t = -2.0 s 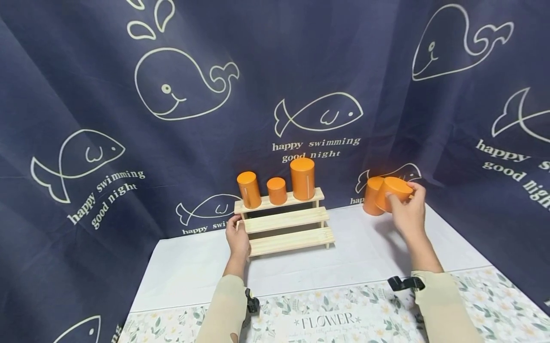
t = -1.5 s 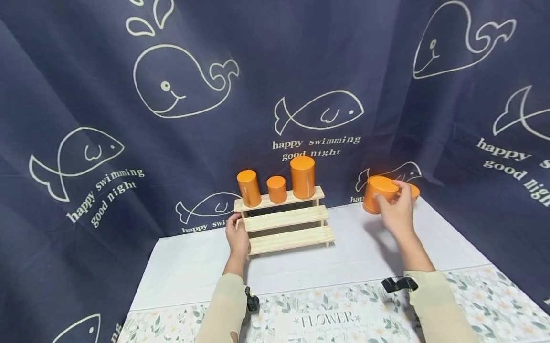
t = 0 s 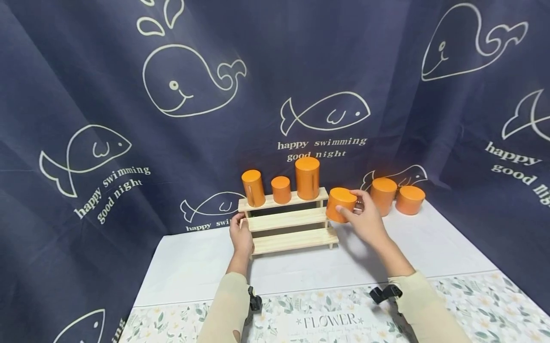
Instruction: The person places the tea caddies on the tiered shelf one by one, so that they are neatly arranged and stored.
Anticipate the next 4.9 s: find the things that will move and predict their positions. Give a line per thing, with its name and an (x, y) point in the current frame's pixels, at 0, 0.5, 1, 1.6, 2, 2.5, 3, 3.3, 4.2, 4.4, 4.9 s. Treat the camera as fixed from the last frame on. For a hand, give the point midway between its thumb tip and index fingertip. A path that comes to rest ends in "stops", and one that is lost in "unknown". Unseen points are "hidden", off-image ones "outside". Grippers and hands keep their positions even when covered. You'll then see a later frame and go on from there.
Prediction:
short orange tea caddy: (341, 205) (327, 207) (314, 210) (300, 212) (288, 216) (274, 217) (262, 218) stops
right hand: (350, 200) (337, 203) (325, 209) (309, 212) (298, 216) (284, 215) (271, 216) (270, 214) (268, 221) stops

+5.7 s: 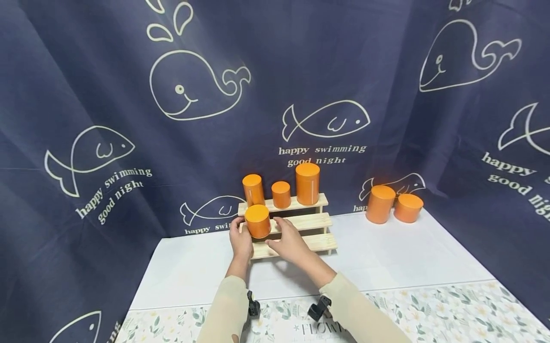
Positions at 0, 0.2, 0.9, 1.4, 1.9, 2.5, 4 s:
right hand: (275, 230) (280, 231) (305, 225) (323, 217) (347, 206) (377, 194) (393, 203)

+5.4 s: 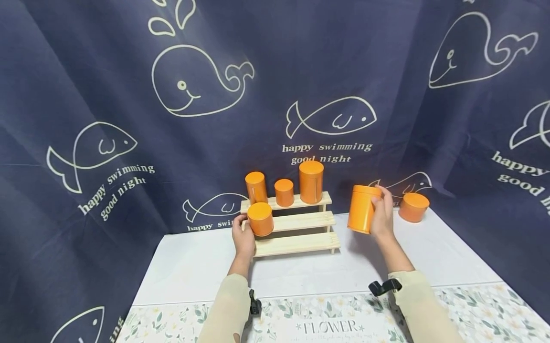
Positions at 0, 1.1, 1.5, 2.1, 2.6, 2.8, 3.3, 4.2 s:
tall orange tea caddy: (363, 210) (344, 209) (333, 210) (314, 211) (304, 213) (300, 214) (295, 214) (292, 212)
right hand: (383, 193) (359, 193) (348, 196) (327, 203) (315, 208) (311, 209) (305, 208) (302, 208)

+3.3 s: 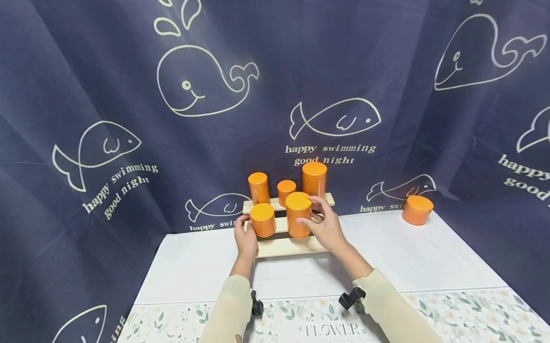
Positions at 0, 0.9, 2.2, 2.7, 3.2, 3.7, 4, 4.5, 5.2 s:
right hand: (308, 209) (305, 210) (303, 214) (304, 214) (319, 214) (338, 206) (356, 201) (389, 194) (410, 203)

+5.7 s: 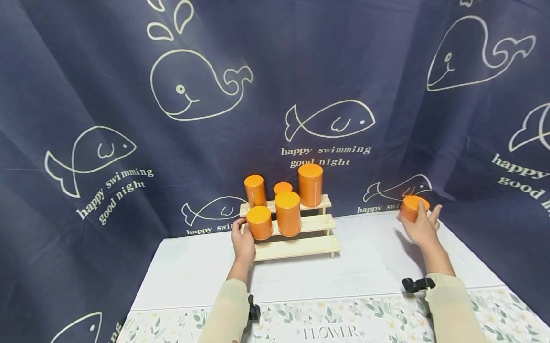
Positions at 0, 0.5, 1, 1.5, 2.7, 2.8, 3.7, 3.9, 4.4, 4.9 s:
squat wide orange tea caddy: (413, 210) (414, 210) (416, 211) (417, 212) (410, 211) (409, 210) (397, 204) (393, 204) (378, 203) (360, 204)
right hand: (417, 208) (419, 212) (420, 214) (421, 216) (418, 207) (417, 206) (403, 200) (400, 198) (387, 196) (369, 196)

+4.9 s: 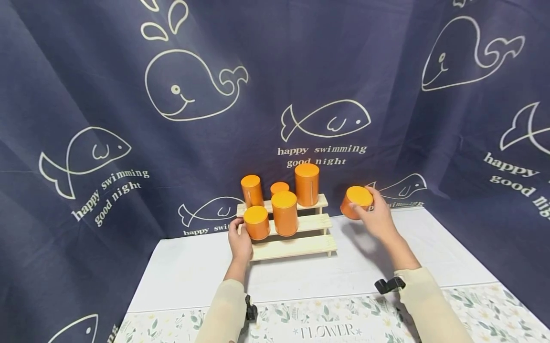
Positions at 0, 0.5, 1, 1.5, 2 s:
squat wide orange tea caddy: (356, 203) (338, 207) (324, 211) (314, 214) (310, 218)
right hand: (365, 195) (348, 200) (333, 205) (323, 210) (317, 214)

